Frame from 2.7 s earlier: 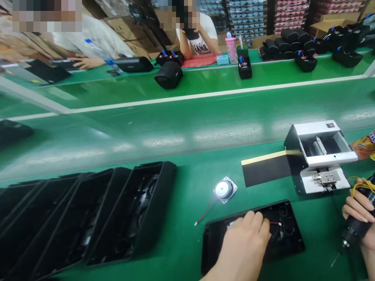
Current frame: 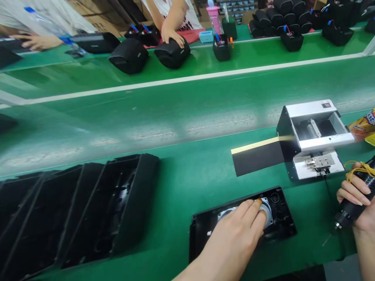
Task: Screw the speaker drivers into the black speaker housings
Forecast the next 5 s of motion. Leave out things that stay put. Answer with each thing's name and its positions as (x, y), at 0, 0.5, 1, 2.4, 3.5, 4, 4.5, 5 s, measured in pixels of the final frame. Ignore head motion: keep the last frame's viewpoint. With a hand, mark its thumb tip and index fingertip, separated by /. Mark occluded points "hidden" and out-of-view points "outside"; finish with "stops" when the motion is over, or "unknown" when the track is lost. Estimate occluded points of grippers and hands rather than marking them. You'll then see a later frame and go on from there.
black electric screwdriver with yellow cord: (356, 199) (354, 201) (354, 203) outside (371, 205) (348, 213) (338, 205) (325, 193)
black speaker housing: (243, 226) (243, 226) (243, 226) (237, 222) (252, 219) (249, 223) stops
silver speaker driver with red wire: (261, 214) (262, 214) (264, 214) (261, 211) (267, 212) stops
left hand: (257, 228)/(267, 216) (261, 224)/(266, 216) (258, 222)/(266, 214) (246, 226)/(262, 211) (268, 244)/(273, 214) (281, 217)/(282, 210) (279, 218)/(279, 213) (264, 218)/(265, 202)

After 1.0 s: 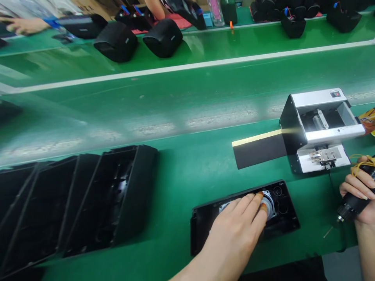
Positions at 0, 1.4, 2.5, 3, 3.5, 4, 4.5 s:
black electric screwdriver with yellow cord: (357, 197) hidden outside (358, 209) (351, 200) (341, 188) (335, 173)
black speaker housing: (246, 218) (238, 215) (253, 211) (250, 216) stops
left hand: (260, 215)/(267, 207) (247, 218)/(263, 203) (269, 235)/(274, 206) (283, 210)/(284, 203) (281, 211)/(281, 206) (265, 210)/(267, 195) (272, 214)/(271, 194)

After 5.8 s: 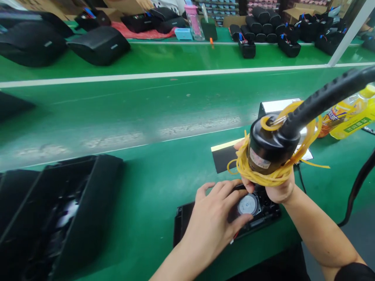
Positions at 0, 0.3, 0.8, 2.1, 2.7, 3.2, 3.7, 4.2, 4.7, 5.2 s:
black electric screwdriver with yellow cord: (271, 150) (266, 147) (267, 161) outside (371, 139) (299, 198) (238, 179) (239, 176) (246, 179) (250, 181)
left hand: (244, 209)/(250, 190) (246, 212)/(248, 193) (247, 210)/(248, 196) (226, 233)/(243, 206) (224, 232)/(235, 195) (251, 222)/(239, 190) (255, 214)/(239, 194) (255, 215)/(238, 196) (254, 212)/(240, 198) (251, 210)/(241, 196)
right hand: (275, 168)/(236, 148) (278, 166)/(243, 168) (268, 180)/(237, 172) outside/(333, 118) outside/(338, 120) unknown

